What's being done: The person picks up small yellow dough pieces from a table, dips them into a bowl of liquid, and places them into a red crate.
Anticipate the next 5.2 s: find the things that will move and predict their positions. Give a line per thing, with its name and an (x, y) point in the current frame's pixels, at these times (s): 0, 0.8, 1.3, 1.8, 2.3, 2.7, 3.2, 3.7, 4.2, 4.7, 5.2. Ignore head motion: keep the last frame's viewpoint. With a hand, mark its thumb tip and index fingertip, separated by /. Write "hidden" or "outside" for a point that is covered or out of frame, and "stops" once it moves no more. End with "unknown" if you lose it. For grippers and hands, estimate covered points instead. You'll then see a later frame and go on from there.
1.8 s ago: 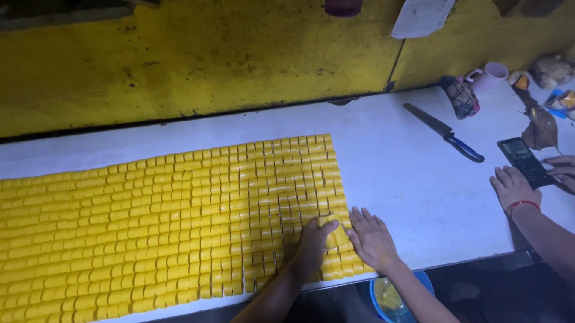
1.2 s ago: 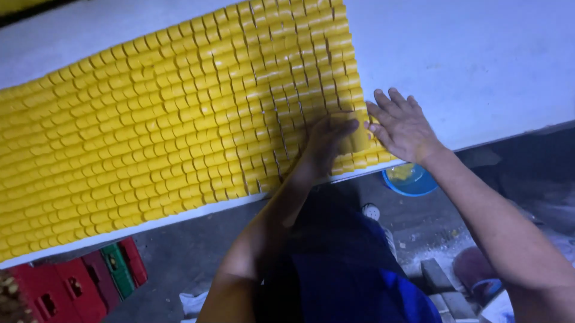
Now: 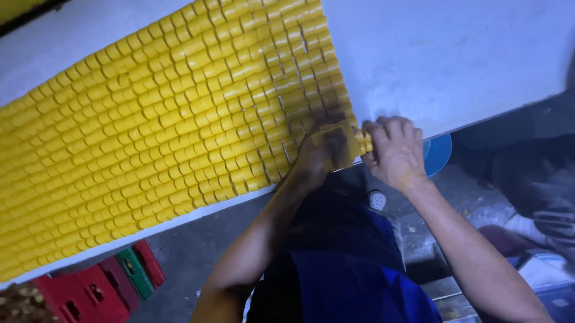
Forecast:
bunch of yellow dough pieces: (338, 145) (480, 169) (477, 128) hidden hidden hidden hidden hidden hidden hidden hidden
bunch of yellow dough pieces: hidden hidden hidden hidden hidden outside (224, 30) (222, 39) (238, 60) (259, 57) (214, 79)
left hand: (341, 135)/(340, 115) (488, 151)/(492, 109) (455, 136)/(455, 90) (453, 99)/(453, 66) outside outside (236, 2)/outside (248, 13)/(248, 8) (268, 46)/(267, 36) (257, 47)/(257, 32) (228, 58)/(239, 41)
right hand: (371, 156)/(369, 124) (485, 182)/(458, 161) (413, 163)/(403, 160) (475, 147)/(479, 140) outside (268, 6)/outside outside (284, 34)/(283, 17) (286, 39)/(286, 26) (300, 53)/(299, 36) (249, 35)/(251, 22)

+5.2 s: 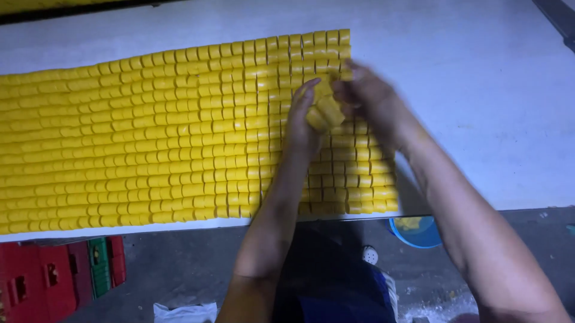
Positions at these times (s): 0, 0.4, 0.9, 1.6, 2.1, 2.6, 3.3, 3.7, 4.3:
bunch of yellow dough pieces: (324, 106) (328, 126) (407, 142) outside (551, 261) (533, 247) hidden hidden hidden
left hand: (309, 88)/(318, 77) (314, 112)/(329, 102) (321, 121)/(338, 105) (552, 297)/(566, 249) (491, 220)/(517, 188) (472, 215)/(507, 184) (349, 154)/(353, 138) (352, 154)/(353, 140) (354, 159)/(358, 147)
right hand: (343, 77)/(339, 66) (357, 134)/(359, 106) (371, 124)/(374, 110) (539, 289)/(503, 250) (442, 244)/(428, 228) (409, 248)/(395, 243) (368, 144)/(374, 125) (359, 164)/(360, 140) (364, 165)/(365, 144)

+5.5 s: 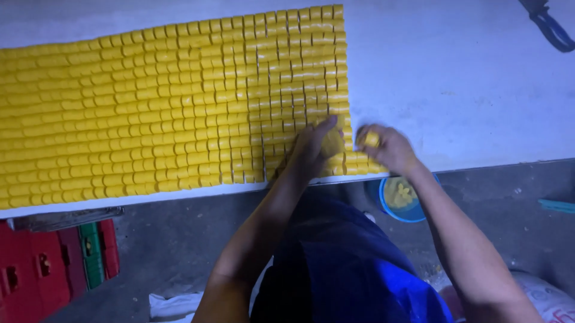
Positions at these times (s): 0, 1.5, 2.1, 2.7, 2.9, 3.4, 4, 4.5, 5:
bunch of yellow dough pieces: (331, 142) (432, 223) (413, 189) hidden hidden hidden hidden hidden hidden
bunch of yellow dough pieces: hidden hidden hidden hidden hidden hidden outside (279, 43) (280, 47)
left hand: (337, 116)/(340, 118) (455, 187)/(473, 147) (438, 180)/(454, 154) (427, 157)/(435, 132) (315, 99)/(321, 98) (305, 24)/(302, 8) (287, 9)/(293, 19) (297, 35)/(295, 30) (292, 37)/(281, 34)
right hand: (360, 144)/(360, 132) (459, 224)/(446, 211) (389, 212)/(385, 214) (434, 205)/(435, 201) (400, 138)/(403, 133) (306, 13)/(307, 9) (314, 3)/(323, 1) (313, 63)/(319, 45) (320, 54)/(329, 41)

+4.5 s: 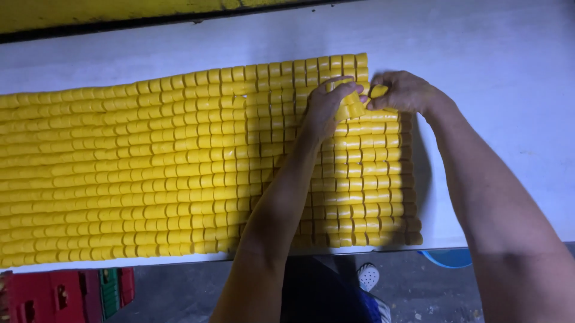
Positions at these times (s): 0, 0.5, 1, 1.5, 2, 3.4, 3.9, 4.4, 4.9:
bunch of yellow dough pieces: (349, 101) (350, 106) (355, 119) (366, 139) (377, 138) outside (564, 308) (552, 277) hidden
left hand: (357, 80)/(351, 72) (350, 82)/(332, 75) (341, 91)/(339, 83) (358, 111)/(360, 104) (345, 108)/(358, 98) (519, 317)/(531, 264) (488, 262)/(524, 227) (479, 255)/(512, 224) (427, 251)/(443, 237)
right hand: (369, 109)/(374, 86) (377, 99)/(387, 83) (393, 87)/(401, 75) (374, 132)/(378, 115) (391, 105)/(398, 86) (496, 303)/(492, 272) (476, 274)/(461, 268) (418, 262)/(398, 258) (470, 277)/(474, 276)

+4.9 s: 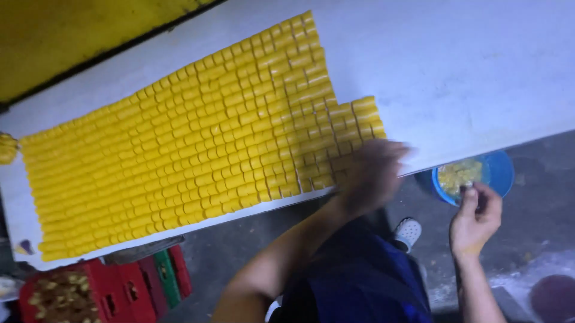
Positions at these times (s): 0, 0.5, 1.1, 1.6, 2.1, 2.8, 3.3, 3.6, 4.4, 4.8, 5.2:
bunch of yellow dough pieces: hidden hidden (392, 92) (330, 150) (337, 143) (351, 173) (485, 216) (491, 200) hidden hidden hidden
left hand: (404, 165)/(412, 146) (337, 123)/(334, 107) (328, 117)/(326, 103) (340, 135)/(336, 126) (332, 126)/(331, 115) (358, 161)/(353, 141) (492, 171)/(505, 122) (481, 162)/(499, 120) (501, 165)/(508, 123) (306, 128)/(313, 121) (274, 56)/(267, 33)
right hand: (465, 187)/(469, 186) (346, 120)/(345, 104) (368, 101)/(380, 92) (354, 149)/(353, 129) (376, 110)/(385, 104) (405, 174)/(422, 160) (522, 223)/(493, 195) (514, 201)/(492, 192) (466, 206)/(466, 209) (430, 131)/(433, 121) (291, 33)/(284, 13)

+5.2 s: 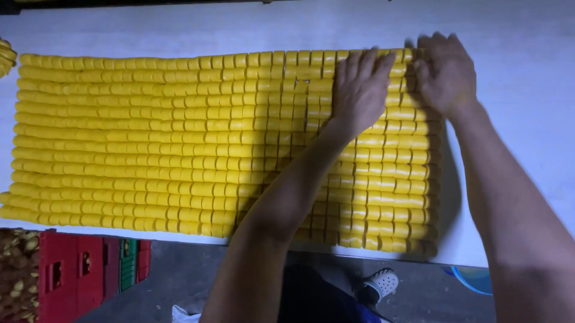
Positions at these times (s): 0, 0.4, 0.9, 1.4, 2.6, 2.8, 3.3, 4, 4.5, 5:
bunch of yellow dough pieces: hidden (412, 60) (419, 60) (385, 102) (377, 130) (387, 127) (376, 157) (497, 270) (495, 319) (503, 274)
left hand: (383, 82)/(390, 54) (397, 67)/(400, 43) (395, 46)/(389, 47) (394, 81)/(400, 84) (381, 113)/(385, 96) (372, 114)/(386, 96) (368, 137)/(388, 126) (499, 284)/(508, 228) (539, 300)/outside (537, 283)/outside
right hand: (421, 65)/(421, 39) (405, 69)/(409, 54) (424, 37)/(428, 37) (402, 106)/(410, 89) (420, 121)/(429, 107) (425, 100)/(428, 84) (399, 162)/(403, 139) (493, 297)/(550, 264) (505, 318)/(492, 306) (508, 297)/(467, 272)

